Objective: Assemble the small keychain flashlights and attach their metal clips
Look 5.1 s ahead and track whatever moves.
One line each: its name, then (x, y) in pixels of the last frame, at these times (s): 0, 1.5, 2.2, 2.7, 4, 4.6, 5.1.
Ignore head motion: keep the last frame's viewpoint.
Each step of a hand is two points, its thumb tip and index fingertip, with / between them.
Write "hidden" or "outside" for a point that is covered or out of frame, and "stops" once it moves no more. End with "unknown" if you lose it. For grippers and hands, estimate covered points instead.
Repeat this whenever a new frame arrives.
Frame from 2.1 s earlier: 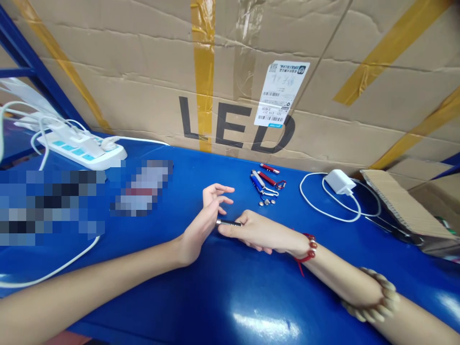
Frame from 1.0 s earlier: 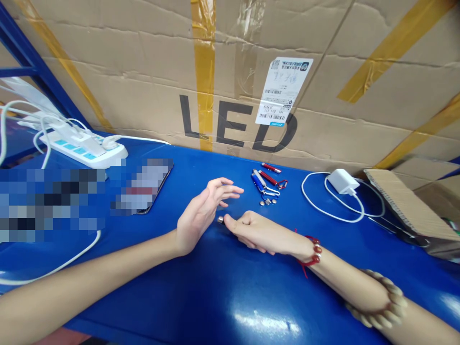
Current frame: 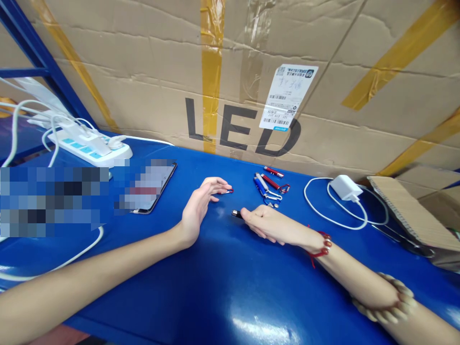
black keychain flashlight: (239, 215) (247, 209) (232, 194) (234, 195) (246, 211) (250, 218) (252, 213)
black carabiner clip: hidden (265, 211) (255, 195) (256, 201) (267, 215) (276, 229) (277, 226)
left hand: (212, 181)/(228, 184) (244, 212)/(249, 217) (235, 197)/(237, 210) (236, 199)/(239, 209) (239, 212)/(250, 211) (243, 224)/(258, 220) (235, 218)/(257, 205)
right hand: (235, 208)/(262, 236) (253, 183)/(243, 198) (254, 199)/(240, 191) (258, 196)/(240, 189) (267, 203)/(267, 207) (265, 213)/(267, 222) (265, 214)/(275, 220)

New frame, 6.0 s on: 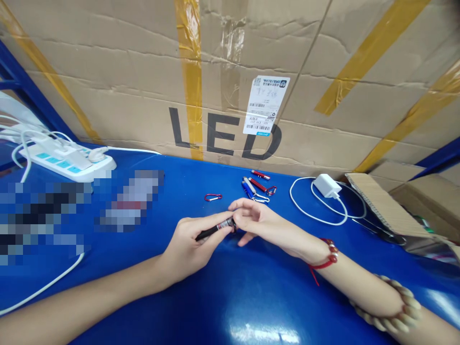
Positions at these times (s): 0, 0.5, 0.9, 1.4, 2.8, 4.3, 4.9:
black keychain flashlight: (216, 229) (216, 235) (224, 230) (218, 226) (229, 230) (235, 250) (230, 233)
black carabiner clip: hidden hidden hidden (232, 228) (252, 243) (243, 264) (236, 249)
left hand: (228, 228)/(239, 215) (226, 231)/(230, 229) (230, 233)/(237, 222) (233, 222)/(230, 222) (238, 232)/(239, 237) (237, 254)/(247, 256) (232, 235)/(243, 234)
right hand: (230, 216)/(227, 212) (220, 217)/(209, 203) (219, 222)/(211, 202) (248, 212)/(237, 208) (246, 237)/(241, 232) (243, 259)/(259, 260) (234, 234)/(246, 240)

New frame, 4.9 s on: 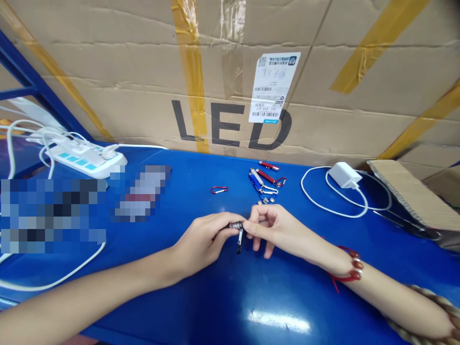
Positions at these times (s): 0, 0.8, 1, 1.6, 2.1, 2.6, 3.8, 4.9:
black keychain flashlight: (234, 225) (223, 236) (224, 239) (225, 237) (236, 225) (239, 223) (236, 223) (240, 226)
black carabiner clip: (240, 241) (247, 260) (249, 256) (254, 242) (258, 231) (259, 226) (259, 227) (262, 229)
left hand: (236, 228)/(247, 226) (233, 237)/(240, 216) (234, 239)/(239, 220) (237, 270)/(244, 236) (205, 198)/(210, 185) (206, 197)/(213, 188) (207, 198)/(221, 192) (210, 202)/(223, 194)
right hand: (238, 227)/(250, 232) (228, 223)/(217, 236) (226, 227)/(237, 260) (226, 231)/(237, 263) (235, 221)/(257, 240) (238, 220)/(264, 238) (237, 222)/(259, 241) (238, 224)/(268, 237)

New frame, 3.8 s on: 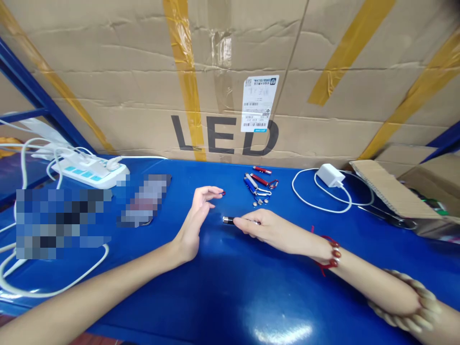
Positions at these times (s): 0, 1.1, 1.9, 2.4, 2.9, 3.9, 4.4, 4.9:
black keychain flashlight: (233, 220) (237, 223) (237, 225) (236, 227) (246, 226) (230, 220) (250, 222) (250, 208)
black carabiner clip: (253, 222) (255, 224) (254, 225) (257, 226) (260, 227) (285, 177) hidden hidden
left hand: (206, 199)/(219, 194) (209, 202)/(220, 195) (209, 203)/(221, 196) (210, 204)/(221, 196) (238, 227)/(233, 240) (231, 221)/(239, 220) (248, 221)/(254, 219) (226, 195)/(227, 190)
right hand: (234, 218)/(254, 235) (234, 220)/(262, 231) (233, 224)/(260, 234) (237, 215)/(259, 234) (233, 223)/(250, 240) (284, 183)/(269, 173) (271, 179)/(260, 172) (270, 170)/(267, 170)

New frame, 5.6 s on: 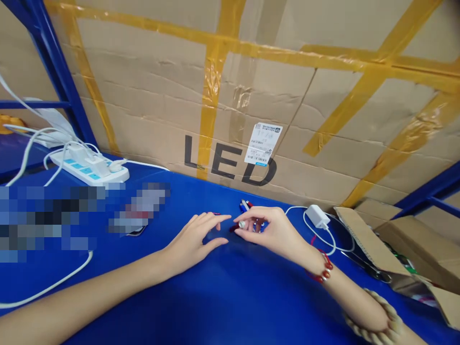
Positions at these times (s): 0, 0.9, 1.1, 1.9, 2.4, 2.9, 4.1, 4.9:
red keychain flashlight: (248, 224) (222, 239) (224, 236) (223, 235) (225, 236) (226, 240) (226, 238) (228, 244)
silver button battery: hidden hidden hidden hidden (256, 236) (234, 236) hidden hidden
left hand: (225, 239)/(231, 219) (228, 243)/(226, 242) (229, 240)/(226, 241) (225, 241)/(229, 234) (227, 240)/(231, 236) (231, 248)/(229, 242) (229, 246)/(229, 239) (230, 248)/(233, 244)
right hand: (236, 231)/(232, 225) (261, 233)/(258, 230) (260, 232)/(257, 232) (258, 234)/(254, 237) (260, 237)/(255, 238) (238, 239)/(235, 239) (246, 239)/(243, 236) (252, 232)/(250, 234)

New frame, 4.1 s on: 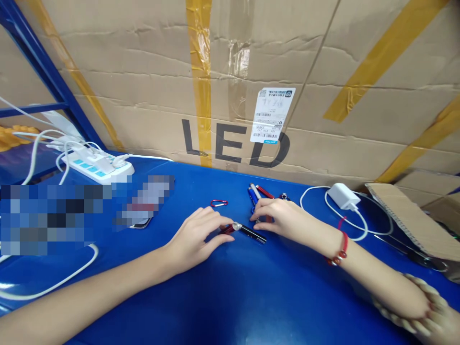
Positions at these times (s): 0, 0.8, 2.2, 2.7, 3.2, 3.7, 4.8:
red keychain flashlight: (229, 228) (233, 234) (232, 234) (228, 234) (232, 235) (236, 247) (231, 232)
left hand: (232, 237)/(233, 228) (235, 238)/(238, 234) (233, 239)/(237, 233) (230, 237)/(239, 234) (231, 239)/(240, 239) (232, 247)/(242, 250) (232, 234)/(242, 234)
right hand: (254, 226)/(251, 223) (260, 219)/(259, 221) (265, 222)/(264, 221) (258, 222)/(261, 225) (243, 234)/(242, 226) (243, 254)/(247, 245) (241, 239)/(240, 241)

